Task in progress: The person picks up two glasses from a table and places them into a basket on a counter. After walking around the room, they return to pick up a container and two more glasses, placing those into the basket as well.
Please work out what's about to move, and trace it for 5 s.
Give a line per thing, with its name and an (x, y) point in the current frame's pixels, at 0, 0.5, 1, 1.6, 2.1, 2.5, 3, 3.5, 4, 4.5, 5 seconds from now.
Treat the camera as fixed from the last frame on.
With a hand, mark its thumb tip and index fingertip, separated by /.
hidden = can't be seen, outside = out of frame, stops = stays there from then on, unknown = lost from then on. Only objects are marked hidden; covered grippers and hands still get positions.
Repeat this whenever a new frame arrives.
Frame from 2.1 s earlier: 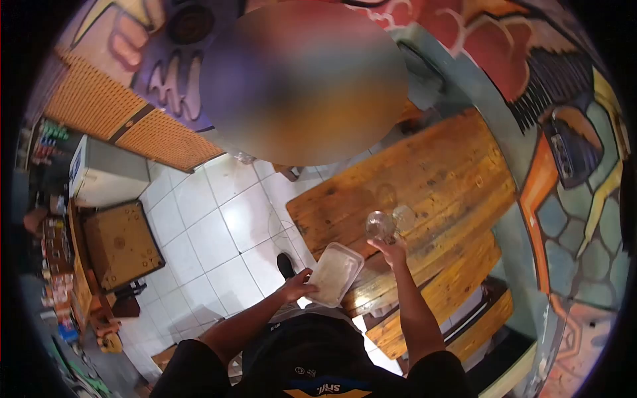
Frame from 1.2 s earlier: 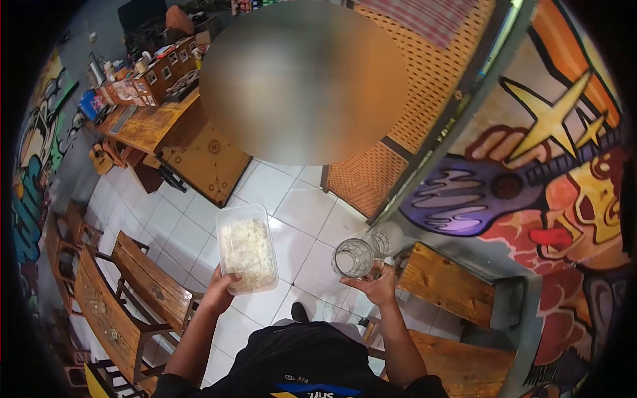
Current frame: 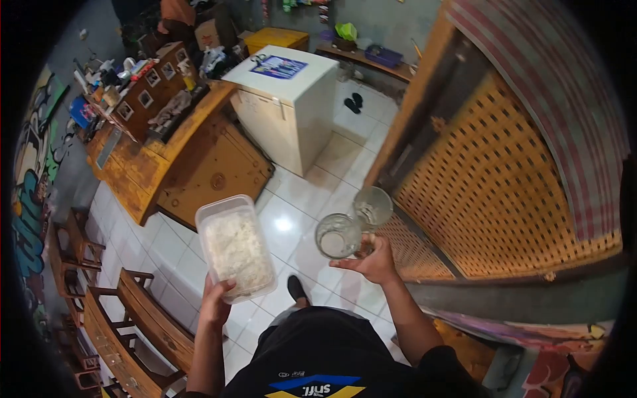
clear plastic container of rice: (236, 249) (244, 125) (261, 78) (281, 59) (284, 56) (278, 71) (314, 27) hidden hidden hidden hidden
empty clear glass mug: (338, 237) (327, 161) (324, 107) (333, 80) (360, 60) (364, 43) (378, 35) (395, 37) (393, 28) (382, 31) (377, 45)
empty clear glass mug: (371, 208) (342, 113) (335, 61) (339, 36) (370, 28) (377, 20) (389, 12) (407, 18) (401, 7) (399, 23) (392, 30)
left hand: (228, 285)/(226, 260) (234, 157)/(238, 146) (250, 99)/(253, 98) (274, 74)/(273, 78) (274, 70)/(271, 75) (261, 82)/(260, 81) (321, 15)/(321, 11) (396, 28)/(396, 23) (394, 27)/(393, 21) (383, 29)/(382, 25) (379, 44)/(376, 39)
right hand: (332, 259)/(350, 252) (316, 174)/(340, 173) (314, 109)/(325, 107) (321, 76)/(331, 76) (352, 58)/(359, 58) (360, 41)/(365, 42) (375, 33)/(378, 31) (397, 35)/(400, 35) (399, 23)/(398, 27) (403, 39)/(401, 41) (396, 43)/(399, 47)

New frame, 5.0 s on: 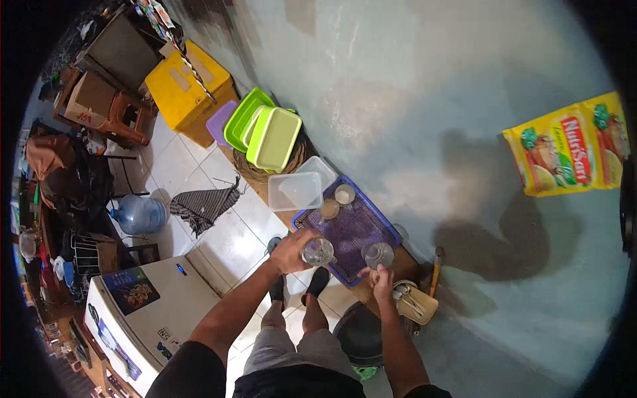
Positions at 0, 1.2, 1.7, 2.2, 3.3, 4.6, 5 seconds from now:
empty clear glass mug: (317, 252) (309, 228) (310, 225) (312, 225) (312, 225) hidden hidden
empty clear glass mug: (378, 256) (365, 221) (360, 212) (358, 210) (367, 349) hidden hidden
left hand: (315, 264)/(320, 236) (307, 238)/(311, 214) (303, 234)/(311, 212) (305, 241)/(309, 211) (323, 395)/(347, 379) outside outside
right hand: (381, 264)/(378, 283) (368, 228)/(357, 242) (359, 219)/(350, 231) (356, 215)/(351, 225) outside outside outside

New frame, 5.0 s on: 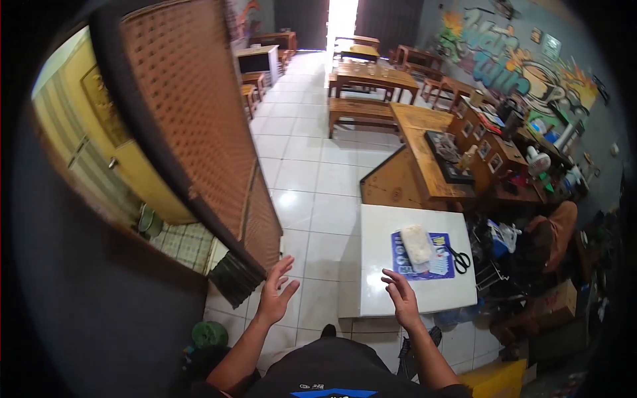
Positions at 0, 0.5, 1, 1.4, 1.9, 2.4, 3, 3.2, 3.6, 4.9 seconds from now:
left hand: (300, 284)/(294, 262) (317, 218)/(309, 204) (326, 127)/(327, 125) (328, 116)/(328, 114) (324, 82)/(327, 81) (321, 72)/(324, 76) (293, 68)/(297, 71) (285, 62)/(288, 64) (293, 51)/(295, 52) (290, 36)/(292, 37)
right hand: (389, 285)/(385, 271) (393, 236)/(393, 226) (388, 176)/(388, 172) (397, 138)/(396, 136) (372, 99)/(370, 99) (376, 92)/(375, 94) (337, 66)/(334, 68) (327, 60)/(324, 61) (330, 57)/(329, 59) (322, 42)/(321, 44)

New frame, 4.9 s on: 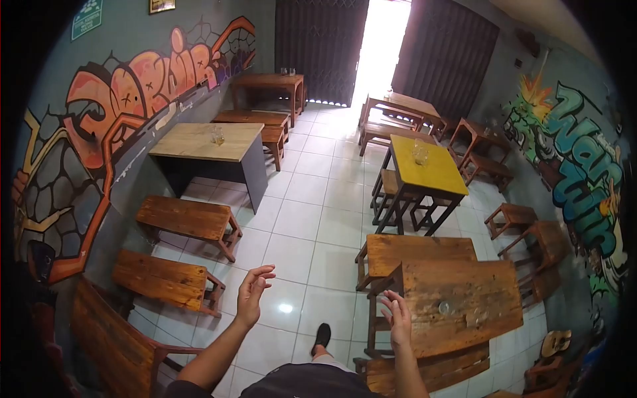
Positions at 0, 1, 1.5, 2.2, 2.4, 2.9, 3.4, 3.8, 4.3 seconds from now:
left hand: (263, 278)/(271, 269) (290, 122)/(294, 125) (317, 105)/(320, 108) (291, 82)/(294, 84) (301, 74)/(304, 76) (307, 66)/(310, 69) (296, 64)/(299, 67) (309, 60)/(312, 63) (316, 60)/(316, 62)
right hand: (396, 301)/(389, 293) (355, 148)/(353, 147) (369, 131)/(368, 132) (334, 91)/(333, 91) (343, 92)/(342, 92) (350, 81)/(348, 83) (331, 68)/(329, 70) (338, 69)/(338, 72) (332, 63)/(330, 65)

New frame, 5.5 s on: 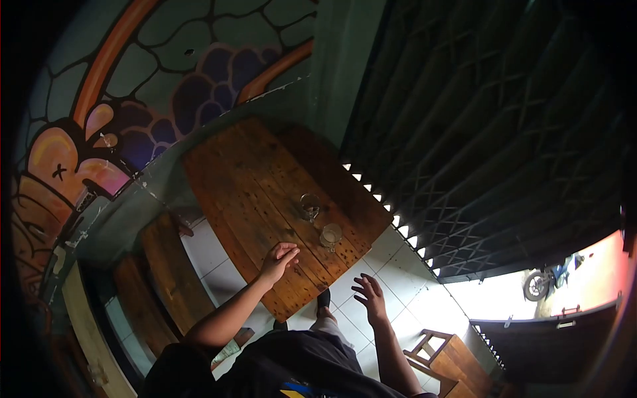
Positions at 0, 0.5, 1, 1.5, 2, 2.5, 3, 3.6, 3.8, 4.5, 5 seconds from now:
dimpled glass mug with brown tea: (310, 206) (307, 210) (298, 241) (218, 374) outside outside outside hidden hidden hidden hidden
glass mug with pale drink: (330, 236) (331, 236) (335, 248) (247, 313) outside outside outside hidden hidden hidden hidden
left hand: (295, 249)/(294, 248) (314, 228)/(301, 227) (307, 258)/(297, 263) (238, 370)/(234, 372) outside outside outside unknown
right hand: (366, 280)/(361, 275) (328, 261)/(329, 255) (339, 263)/(343, 253) (263, 314)/(253, 305) outside outside outside unknown

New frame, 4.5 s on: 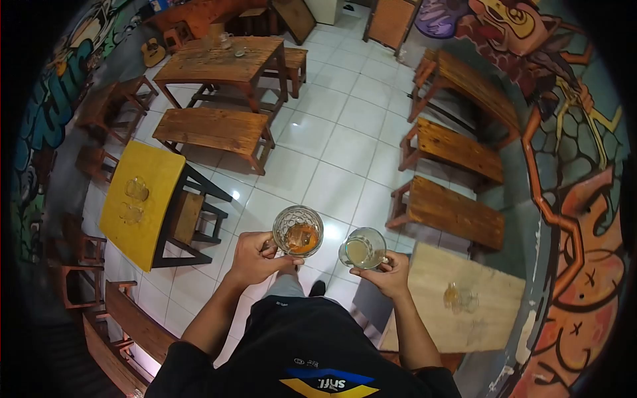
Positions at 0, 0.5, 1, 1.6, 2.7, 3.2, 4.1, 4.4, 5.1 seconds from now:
dimpled glass mug with brown tea: (298, 232) (305, 112) (346, 67) (345, 29) outside outside outside outside outside
glass mug with pale drink: (363, 250) (356, 140) (389, 85) (380, 41) outside outside outside outside outside
left hand: (298, 261)/(276, 256) (299, 132)/(273, 125) (343, 78)/(327, 72) (345, 33)/(332, 32) outside outside outside outside outside
right hand: (353, 269)/(360, 256) (346, 156)/(355, 147) (380, 91)/(387, 90) (377, 45)/(380, 44) (382, 1)/(390, 2) outside outside outside outside

